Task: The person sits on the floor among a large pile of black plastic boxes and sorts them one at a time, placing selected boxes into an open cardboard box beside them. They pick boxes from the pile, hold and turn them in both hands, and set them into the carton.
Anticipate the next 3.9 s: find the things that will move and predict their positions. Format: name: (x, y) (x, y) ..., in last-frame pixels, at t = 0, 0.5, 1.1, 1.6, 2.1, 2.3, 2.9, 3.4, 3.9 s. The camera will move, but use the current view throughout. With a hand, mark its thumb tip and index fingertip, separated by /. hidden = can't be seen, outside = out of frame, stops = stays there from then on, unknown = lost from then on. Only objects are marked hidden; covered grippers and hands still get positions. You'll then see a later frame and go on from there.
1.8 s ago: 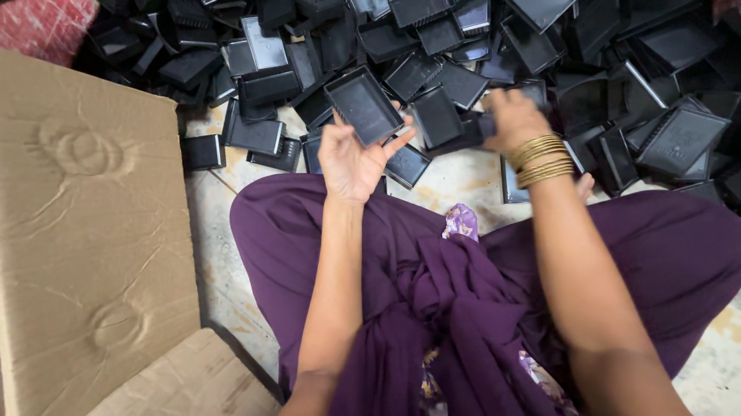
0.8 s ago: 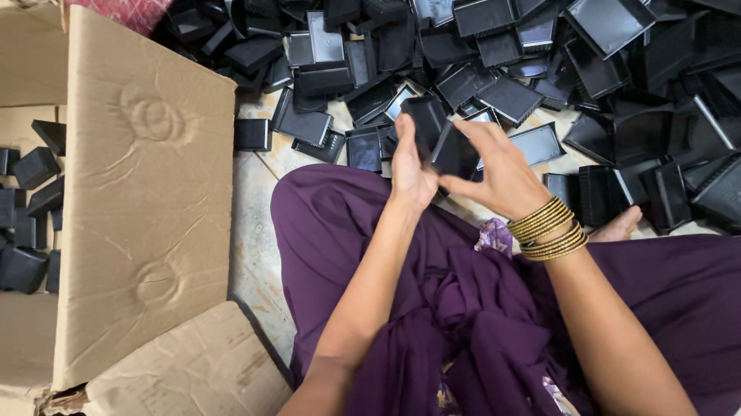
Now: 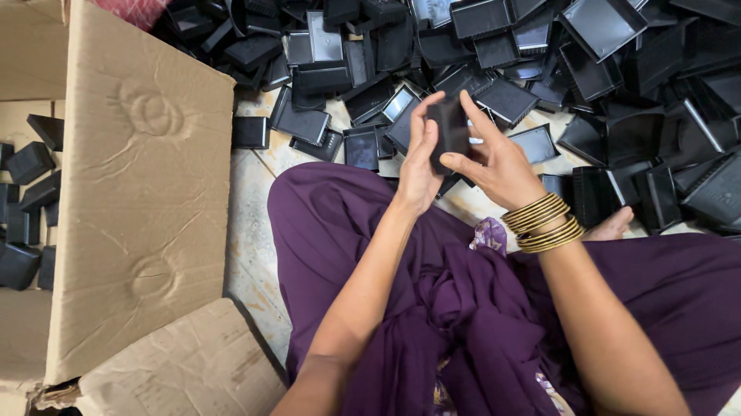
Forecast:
black plastic box tray: (440, 134) (406, 153) (398, 132) hidden hidden hidden hidden hidden hidden
black plastic box lid: (453, 132) (411, 150) (400, 132) hidden hidden hidden hidden hidden hidden
black plastic box tray: hidden (474, 138) (474, 138) (474, 138) (482, 117) (432, 128) (422, 141) (424, 133) (430, 148)
black plastic box lid: (534, 144) (534, 144) (534, 144) (518, 145) (530, 137) (524, 140) (452, 121) (439, 131) (434, 148)
left hand: (428, 122)/(440, 97) (370, 116)/(385, 138) (370, 106)/(372, 108) (399, 114)/(397, 108) (463, 129)/(461, 126) (383, 91)/(406, 102) (408, 109)/(450, 116) (402, 108)/(428, 86) (386, 105)/(409, 113)
right hand: (442, 156)/(464, 92) (425, 178)/(432, 143) (465, 143)/(462, 138) (518, 169)/(519, 158) (514, 158)/(551, 126) (506, 175)/(546, 132) (448, 161)/(461, 113) (432, 165)/(451, 114) (440, 169)/(445, 136)

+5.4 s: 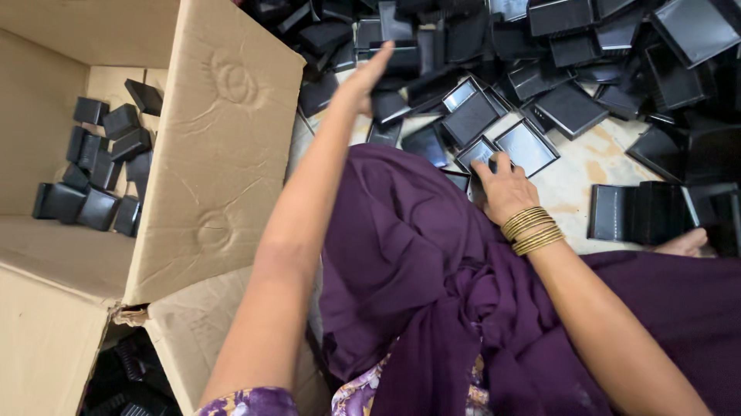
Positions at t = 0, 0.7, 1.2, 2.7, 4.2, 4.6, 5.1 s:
black plastic box tray: hidden hidden hidden (487, 92) (475, 111) (472, 116) (477, 117)
black plastic box lid: hidden hidden hidden (501, 116) (492, 103) (484, 117) (489, 117)
left hand: (396, 31)/(382, 54) (346, 67)/(289, 66) (402, 50)/(402, 60) (490, 101)/(480, 63) (449, 74)/(490, 66) (452, 82)/(488, 66) (457, 82)/(489, 60)
right hand: (481, 200)/(478, 163) (528, 149)/(536, 117) (488, 157)/(490, 151) (501, 126)/(483, 125) (478, 135)/(514, 86) (463, 148)/(501, 90) (468, 151)/(505, 79)

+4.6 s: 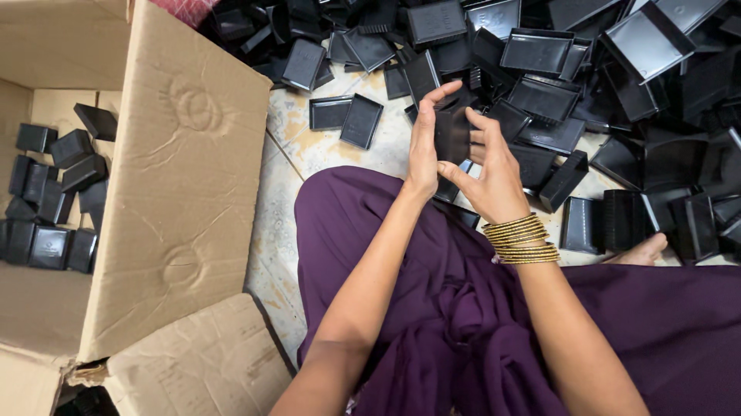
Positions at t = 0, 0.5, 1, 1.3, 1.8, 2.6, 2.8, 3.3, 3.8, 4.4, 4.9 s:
black plastic box tray: (443, 135) (449, 136) (451, 142) (445, 129) (445, 129) (455, 127) (469, 127) (460, 133) (451, 137) (432, 116) hidden
black plastic box lid: (455, 135) (460, 136) (462, 142) (459, 137) (462, 136) (462, 131) (473, 127) (463, 136) (453, 139) (434, 116) hidden
left hand: (422, 102)/(455, 85) (427, 103)/(457, 80) (436, 107)/(456, 79) (422, 101)/(445, 76) (422, 101)/(443, 77) (428, 105)/(453, 79) (466, 119)/(472, 104) (463, 122)/(447, 124) (431, 99)/(414, 127) (398, 88)/(396, 98) (124, 108)/(145, 80)
right hand: (437, 167)/(470, 109) (442, 171)/(474, 99) (446, 176)/(473, 97) (447, 171)/(474, 98) (444, 165)/(476, 93) (442, 167)/(483, 87) (456, 163)/(505, 85) (477, 149)/(491, 131) (462, 151)/(470, 133) (457, 173)/(455, 171) (449, 190)/(449, 184)

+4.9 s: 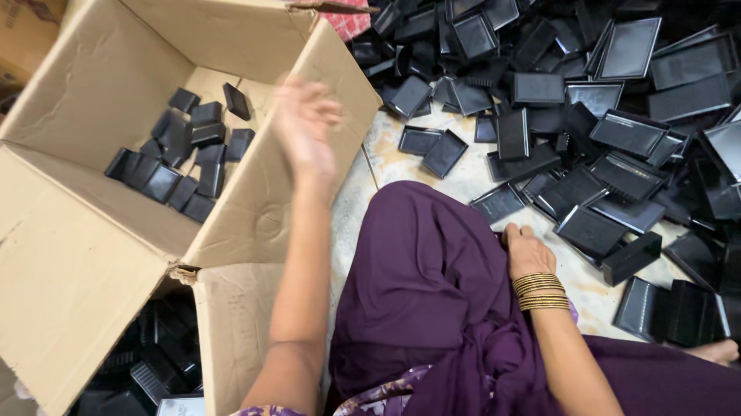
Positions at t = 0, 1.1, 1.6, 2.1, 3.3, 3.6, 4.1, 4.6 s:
left hand: (283, 91)/(300, 76) (396, 75)/(376, 71) unknown
right hand: (506, 241)/(507, 235) (528, 235)/(533, 225) (521, 227)/(532, 223) (520, 227)/(530, 223) (499, 217)/(532, 169) (582, 237)/(613, 241) (559, 236)/(576, 225) (521, 251)/(541, 269)

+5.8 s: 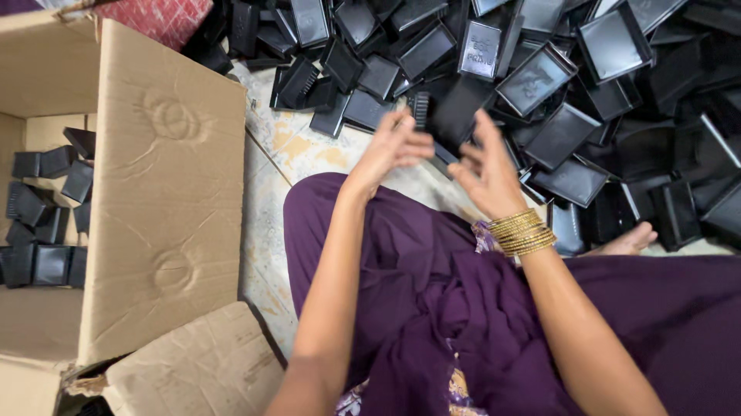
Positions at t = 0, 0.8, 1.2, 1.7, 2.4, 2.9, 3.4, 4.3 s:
black plastic box tray: hidden (477, 63) (480, 129) (476, 135) (430, 122) (419, 138) (420, 126) (411, 145)
black plastic box lid: hidden hidden hidden (518, 74) (449, 116) (436, 117) (433, 122) (415, 144)
left hand: (406, 120)/(406, 114) (364, 93)/(375, 86) (501, 147)/(476, 87) (466, 139)/(464, 99) (425, 114)/(434, 92) (403, 103)/(429, 87) (396, 104)/(423, 84) (365, 105)/(382, 122)
right hand: (454, 171)/(482, 117) (464, 56)/(482, 22) (489, 104)/(488, 75) (516, 92)/(527, 79) (433, 147)/(451, 129) (438, 137)/(458, 93) (423, 150)/(451, 90) (419, 167)/(425, 142)

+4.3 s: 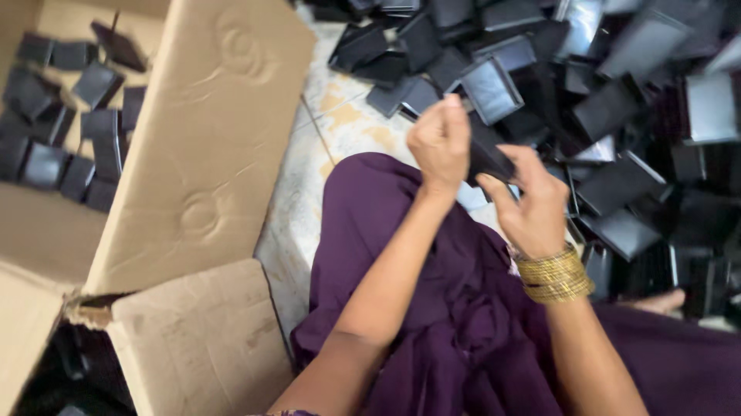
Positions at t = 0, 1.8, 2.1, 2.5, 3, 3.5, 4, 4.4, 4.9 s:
black plastic box lid: hidden hidden hidden (538, 122) (516, 152) (524, 140) (503, 143) stops
left hand: (453, 97)/(458, 119) (368, 114)/(376, 109) (376, 102)/(389, 96) (480, 107)/(522, 126) (479, 121)/(521, 131) (495, 120)/(520, 105) (479, 113)/(505, 91) (483, 119)/(509, 90) (468, 108)/(476, 111)

